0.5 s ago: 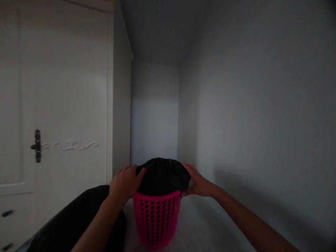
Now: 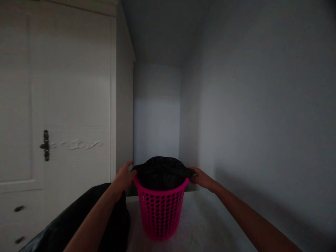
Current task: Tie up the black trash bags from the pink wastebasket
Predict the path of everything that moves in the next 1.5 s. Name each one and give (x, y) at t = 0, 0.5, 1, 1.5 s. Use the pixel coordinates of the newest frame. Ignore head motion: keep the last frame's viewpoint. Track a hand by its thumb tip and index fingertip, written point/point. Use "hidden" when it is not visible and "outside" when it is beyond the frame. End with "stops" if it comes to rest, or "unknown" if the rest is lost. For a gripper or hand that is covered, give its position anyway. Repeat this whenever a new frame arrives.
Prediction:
left hand: (139, 170)/(134, 163) (139, 171)/(140, 167) (134, 159)/(130, 151) unknown
right hand: (189, 179)/(185, 173) (179, 158)/(177, 156) (179, 149)/(176, 143) (165, 163)/(166, 158)

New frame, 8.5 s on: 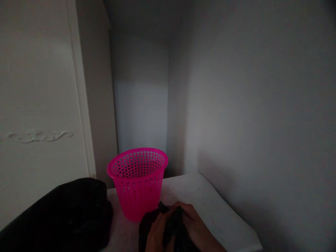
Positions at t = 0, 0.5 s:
right hand: (174, 212)/(170, 214) (181, 223)/(169, 211)

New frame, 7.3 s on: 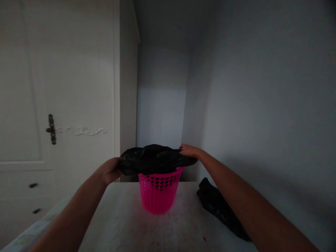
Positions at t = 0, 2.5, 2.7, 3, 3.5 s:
black trash bag: (156, 160) hidden (162, 182) (164, 185) (165, 185)
pink plastic wastebasket: (159, 189) hidden (155, 211) hidden hidden

